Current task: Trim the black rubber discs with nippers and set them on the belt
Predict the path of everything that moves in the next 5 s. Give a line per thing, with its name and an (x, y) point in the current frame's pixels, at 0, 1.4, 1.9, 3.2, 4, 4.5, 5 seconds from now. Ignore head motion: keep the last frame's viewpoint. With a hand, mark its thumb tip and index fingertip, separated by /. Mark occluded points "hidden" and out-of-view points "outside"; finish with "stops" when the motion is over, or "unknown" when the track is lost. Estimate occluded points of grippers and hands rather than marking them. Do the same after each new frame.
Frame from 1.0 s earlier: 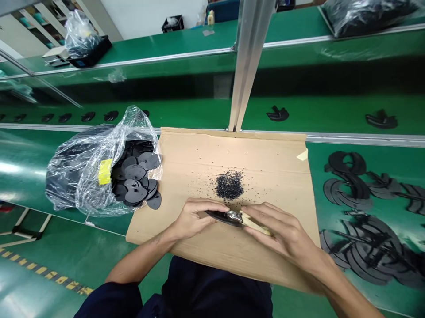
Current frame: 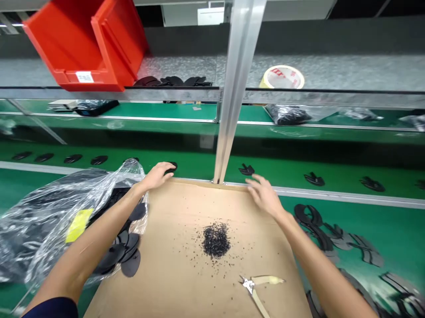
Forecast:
black rubber disc assembly: (171, 168) (153, 179) stops
black rubber disc: hidden (144, 234) (213, 265) (210, 271) (209, 279) (208, 289) (202, 277)
curved black rubber piece: (246, 170) hidden (226, 285) (221, 276) (216, 283) (217, 293) (208, 278)
left hand: (173, 171)/(176, 168) (138, 235)/(142, 227) (201, 262)/(216, 268) (213, 278)/(219, 263) (217, 288)/(223, 265) (217, 297)/(224, 276) (214, 282)/(215, 268)

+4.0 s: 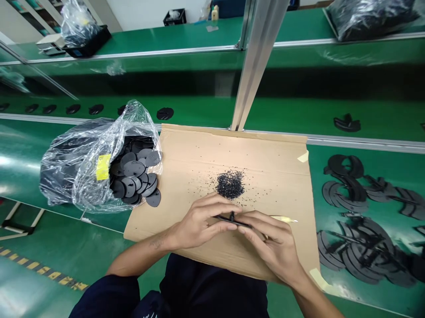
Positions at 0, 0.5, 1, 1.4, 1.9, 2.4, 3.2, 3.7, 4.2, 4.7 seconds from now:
yellow-handled nippers: (279, 218) (279, 218) (264, 225) (270, 226) (252, 226) (258, 221) (267, 228) (271, 224) stops
black rubber disc: (229, 218) (228, 226) (221, 216) (223, 217) (222, 220) (219, 219) (222, 217) (224, 214) (217, 218) (215, 218)
curved black rubber piece: (237, 223) (238, 230) (228, 217) (231, 221) (228, 223) (228, 222) (231, 221) (238, 217) (236, 222) (235, 224)
left hand: (238, 226)/(246, 209) (237, 232)/(246, 218) (234, 221)/(235, 210) (231, 222)/(237, 212) (232, 225)/(237, 213) (230, 222)/(236, 210) (227, 220)/(232, 217) (221, 218)/(223, 215) (219, 222)/(209, 217) (216, 227)/(205, 217)
right hand: (241, 223)/(230, 217) (239, 229)/(231, 223) (265, 232)/(269, 207) (270, 231)/(261, 208) (252, 228)/(247, 208) (258, 225)/(254, 210) (267, 230)/(266, 210) (271, 228)/(271, 211) (272, 224)/(274, 206) (270, 227)/(273, 208)

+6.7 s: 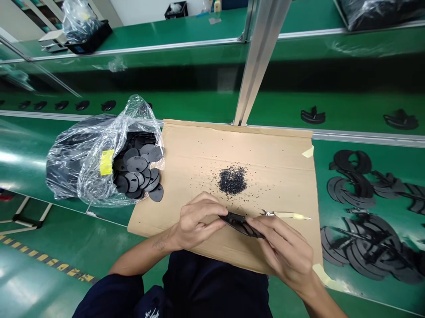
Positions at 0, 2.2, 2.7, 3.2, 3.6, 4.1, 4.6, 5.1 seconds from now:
black rubber disc: (234, 220) (195, 107) (167, 108) stops
curved black rubber piece: (248, 228) (200, 108) (171, 108) stops
black rubber disc: (156, 193) (156, 193) (156, 193) (158, 188) (209, 211) (226, 209) (228, 209) (231, 213)
curved black rubber piece: (313, 117) (313, 117) (309, 139) (303, 171) (231, 205) (240, 212) stops
left hand: (228, 219)/(229, 212) (190, 119)/(192, 121) (145, 176)/(148, 177) (158, 182)/(162, 185) (202, 203)/(202, 203) (214, 199)/(220, 193) (227, 207)/(229, 196) (224, 210)/(233, 196)
right hand: (262, 229)/(246, 220) (305, 131)/(302, 132) unknown

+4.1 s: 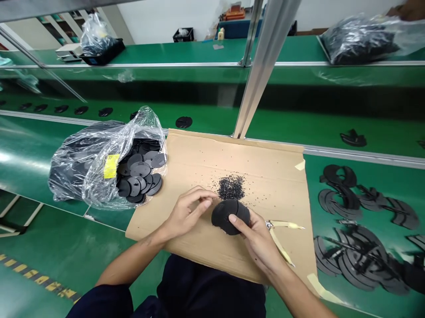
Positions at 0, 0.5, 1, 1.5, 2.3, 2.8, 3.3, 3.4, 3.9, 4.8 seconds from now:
yellow-handled nippers: (274, 228) (274, 228) (274, 228) (274, 228) (274, 228) (271, 227) (247, 219) (247, 219) (250, 207) (251, 231)
black rubber disc: (224, 215) (227, 215) (229, 218) (226, 223) (226, 222) (215, 209) (220, 212) (220, 213) (217, 207) (228, 212)
curved black rubber piece: (238, 218) (239, 217) (239, 220) (237, 226) (235, 225) (223, 210) (226, 213) (226, 214) (224, 208) (234, 216)
left hand: (213, 205)/(220, 199) (225, 213)/(227, 202) (223, 216)/(232, 202) (232, 229)/(240, 211) (236, 234)/(243, 214) (222, 213)/(226, 205) (228, 219)/(235, 208) (228, 220)/(234, 209) (226, 214)/(233, 205) (220, 208)/(236, 204)
right hand: (228, 212)/(223, 203) (227, 213)/(225, 206) (230, 214)/(224, 210) (238, 225)/(231, 219) (234, 226)/(227, 222) (270, 232)/(270, 214) (248, 224)/(243, 211) (248, 223)/(243, 212) (249, 212)/(245, 202) (249, 225)/(239, 214)

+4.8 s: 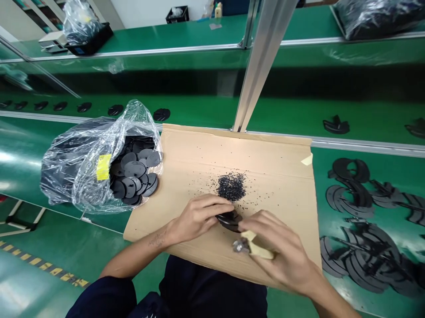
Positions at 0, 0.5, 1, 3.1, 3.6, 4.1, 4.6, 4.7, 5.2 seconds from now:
yellow-handled nippers: (251, 246) (251, 225) (248, 226) (274, 224) stops
black rubber disc: (226, 217) (224, 223) (223, 225) (176, 118) stops
curved black rubber piece: (233, 223) (232, 230) (231, 231) (183, 118) stops
black rubber disc: hidden hidden hidden (175, 181) (228, 207) (233, 216) (231, 223) (231, 226) (231, 233)
curved black rubber piece: (336, 125) (336, 125) (336, 125) hidden (238, 223) (245, 225) (240, 231) (241, 234) (240, 241)
left hand: (219, 210)/(235, 206) (222, 218)/(234, 210) (222, 221)/(235, 214) (170, 176)/(173, 178) (222, 202)/(224, 203) (221, 203)/(229, 199) (233, 227)/(243, 212) (233, 231)/(244, 213) (235, 236)/(247, 221)
right hand: (250, 231)/(239, 220) (253, 219)/(244, 208) (258, 217)/(242, 210) unknown

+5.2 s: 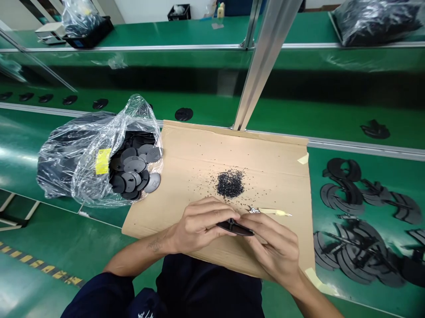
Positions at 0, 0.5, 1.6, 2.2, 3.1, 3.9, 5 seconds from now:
yellow-handled nippers: (263, 212) (263, 212) (249, 222) (251, 204) (248, 217) (259, 215) (251, 210)
black rubber disc: (231, 225) (232, 226) (221, 214) (216, 198) (223, 210) (211, 170) (186, 104)
curved black rubber piece: (242, 230) (243, 232) (228, 217) (223, 200) (232, 217) (217, 172) (192, 106)
left hand: (235, 228)/(247, 214) (238, 235)/(247, 214) (226, 219)/(234, 210) (226, 203)/(227, 196) (225, 212)/(231, 207) (213, 174)/(217, 167) (136, 177)/(141, 176)
right hand: (245, 227)/(234, 218) (241, 229)/(234, 219) (249, 227)/(246, 211) (249, 208)/(248, 197) (251, 214)/(243, 203) (250, 215)/(253, 204) unknown

